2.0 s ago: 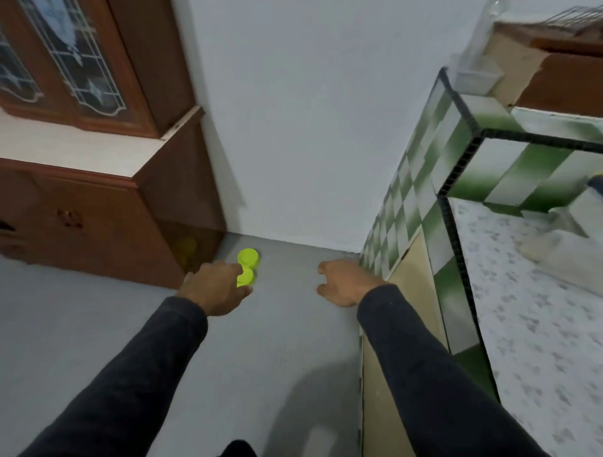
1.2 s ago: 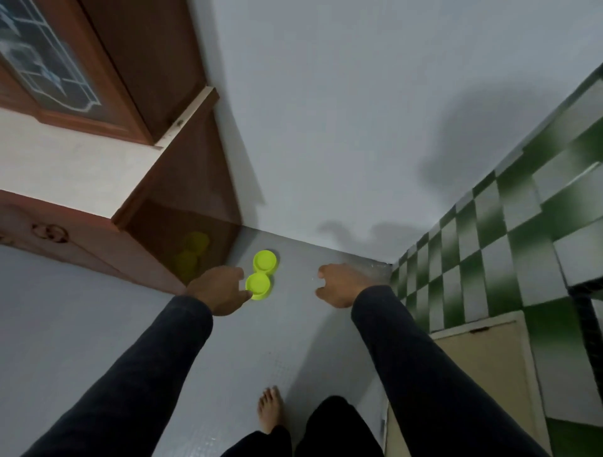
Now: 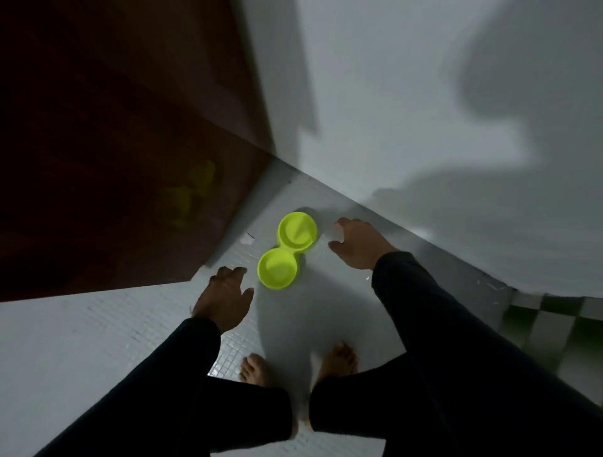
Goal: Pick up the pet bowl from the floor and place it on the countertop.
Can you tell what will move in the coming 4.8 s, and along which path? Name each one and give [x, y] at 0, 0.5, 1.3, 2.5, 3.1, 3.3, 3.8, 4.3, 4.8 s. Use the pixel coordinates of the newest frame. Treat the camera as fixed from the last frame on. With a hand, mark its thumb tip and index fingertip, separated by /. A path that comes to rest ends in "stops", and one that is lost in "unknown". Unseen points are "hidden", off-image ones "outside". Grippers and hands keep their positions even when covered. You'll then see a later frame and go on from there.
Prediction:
lime green double pet bowl: [287, 251] [287, 251] [287, 250] [293, 249] [300, 241] [311, 238] [330, 229] hidden hidden
left hand: [251, 290]/[242, 269] [261, 275]/[251, 261] [261, 274]/[257, 258] [250, 237]/[256, 234] [251, 229]/[258, 227] [255, 222]/[263, 220] [233, 201]/[251, 201] unknown
right hand: [330, 242]/[340, 226] [307, 233]/[318, 218] [315, 233]/[314, 217] [335, 233]/[329, 234] [348, 227]/[341, 230] [366, 224]/[355, 232] [437, 205]/[415, 210] unknown

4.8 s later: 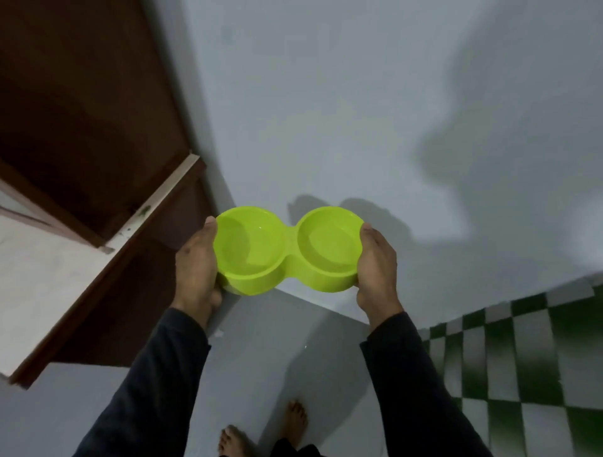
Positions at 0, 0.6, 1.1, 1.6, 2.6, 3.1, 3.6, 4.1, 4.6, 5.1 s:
lime green double pet bowl: [290, 247] [350, 195] [419, 221] [554, 420] hidden hidden hidden hidden hidden hidden
left hand: [213, 212]/[226, 223] [266, 143]/[274, 152] [337, 139]/[346, 144] [463, 255]/[461, 256] unknown
right hand: [364, 226]/[354, 228] [452, 180]/[436, 186] [579, 246]/[544, 242] outside unknown

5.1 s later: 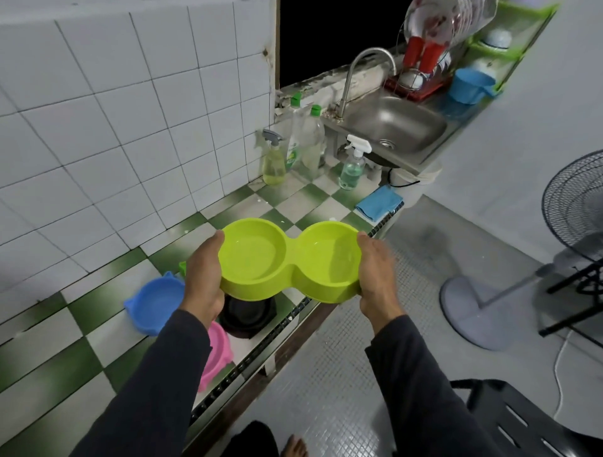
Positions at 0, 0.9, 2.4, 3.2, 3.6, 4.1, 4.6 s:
lime green double pet bowl: [291, 257] [299, 228] [295, 247] stops
left hand: [222, 232]/[227, 236] [260, 195]/[259, 201] [265, 216]/[265, 211] [276, 230]/[261, 216] [279, 232]/[265, 230] [281, 228]/[269, 218] [281, 251]/[264, 242]
right hand: [362, 234]/[355, 240] [348, 217]/[342, 218] [331, 254]/[330, 255] [329, 239]/[340, 243] [330, 238]/[341, 235] [331, 228]/[339, 216] [344, 235]/[347, 222]

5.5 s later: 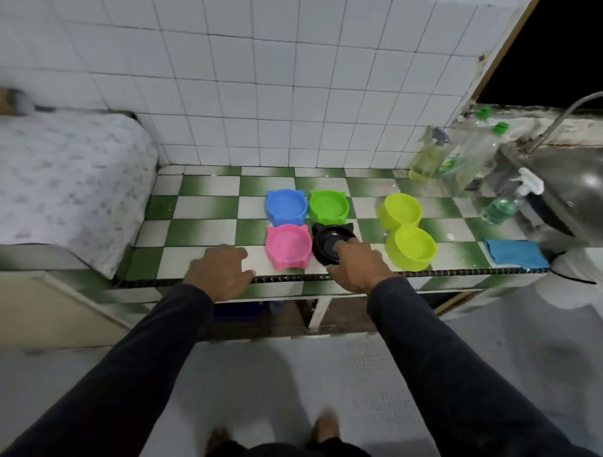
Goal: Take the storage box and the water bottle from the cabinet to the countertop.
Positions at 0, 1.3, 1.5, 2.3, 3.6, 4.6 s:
blue storage box with handle: [237, 311] [237, 311] [237, 311] [237, 311] [236, 299] [233, 308]
left hand: [254, 270]/[245, 254] [184, 362]/[182, 348] [193, 357]/[190, 343] [212, 331]/[208, 318] [224, 295]/[216, 282] [221, 306]/[214, 293]
right hand: [329, 267]/[338, 253] [231, 357]/[241, 343] [234, 355]/[243, 341] [240, 325]/[251, 315] [246, 294]/[256, 282] [245, 304]/[253, 290]

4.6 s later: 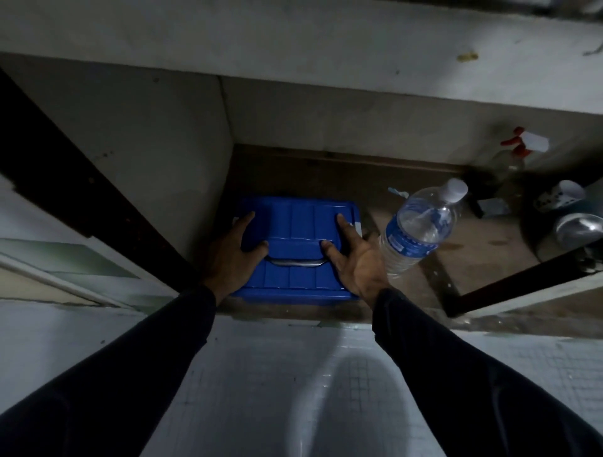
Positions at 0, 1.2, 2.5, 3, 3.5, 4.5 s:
blue storage box with handle: [296, 250] outside hidden hidden hidden outside

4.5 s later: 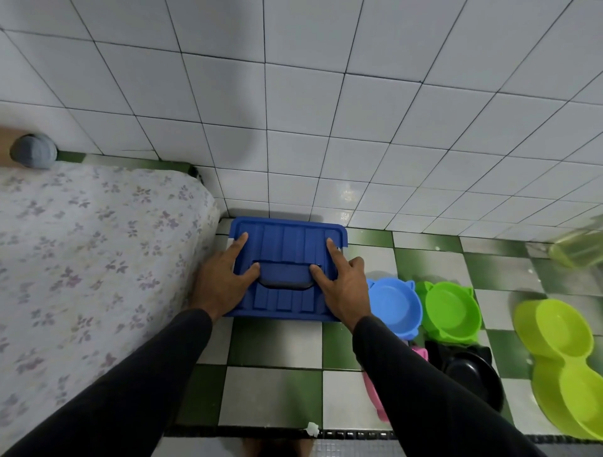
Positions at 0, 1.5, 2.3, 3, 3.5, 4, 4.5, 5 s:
blue storage box with handle: [286, 269] [271, 262] [271, 262] [271, 262] hidden hidden hidden hidden
clear water bottle with blue label: [341, 386] [341, 386] [341, 386] [341, 386] [341, 386] [341, 386] [340, 378] [339, 371]
left hand: [257, 263]/[241, 232] [290, 406]/[280, 361] outside outside [322, 433]/[312, 415] [334, 405]/[326, 374] [343, 390]/[335, 365] [343, 381]/[335, 359]
right hand: [313, 265]/[329, 239] [372, 407]/[382, 384] outside outside [354, 427]/[357, 411] [345, 391]/[358, 366] [333, 379]/[340, 360] [333, 377]/[336, 355]

